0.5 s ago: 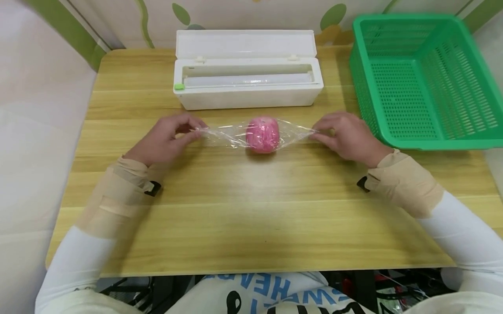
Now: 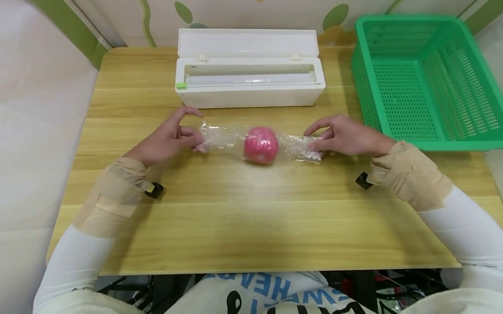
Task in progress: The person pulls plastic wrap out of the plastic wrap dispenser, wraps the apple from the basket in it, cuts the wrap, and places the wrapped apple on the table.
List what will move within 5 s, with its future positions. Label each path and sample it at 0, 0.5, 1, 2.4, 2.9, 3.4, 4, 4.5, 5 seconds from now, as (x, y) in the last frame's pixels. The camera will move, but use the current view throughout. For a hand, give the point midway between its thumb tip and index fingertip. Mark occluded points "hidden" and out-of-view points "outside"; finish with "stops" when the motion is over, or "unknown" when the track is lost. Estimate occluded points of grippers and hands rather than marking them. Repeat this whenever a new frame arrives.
red apple: (261, 146) (260, 147) (258, 141) (253, 122) (255, 123) (258, 127) (258, 128) (259, 133) (261, 132)
clear plastic wrap sheet: (260, 144) (259, 146) (259, 141) (254, 122) (262, 124) (266, 129) (265, 130) (267, 139) (268, 139)
left hand: (199, 127) (206, 137) (210, 135) (215, 118) (259, 121) (262, 128) (263, 129) (269, 134) (268, 139)
right hand: (308, 142) (307, 141) (312, 134) (299, 130) (298, 138) (303, 136) (306, 144) (302, 155) (301, 144)

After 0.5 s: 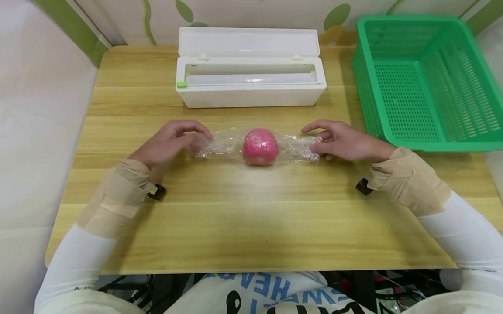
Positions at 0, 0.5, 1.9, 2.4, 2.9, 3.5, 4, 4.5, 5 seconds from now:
red apple: (260, 147) (258, 141) (254, 122) (256, 123) (258, 127) (259, 128) (260, 133) stops
clear plastic wrap sheet: (259, 146) (259, 141) (255, 122) (263, 124) (266, 129) (266, 130) (268, 139) stops
left hand: (207, 136) (211, 134) (216, 118) (260, 121) (263, 128) (263, 128) (270, 134) (269, 138) (272, 131)
right hand: (307, 141) (313, 134) (299, 130) (299, 138) (304, 136) (306, 144) (302, 155) (302, 144) (296, 128)

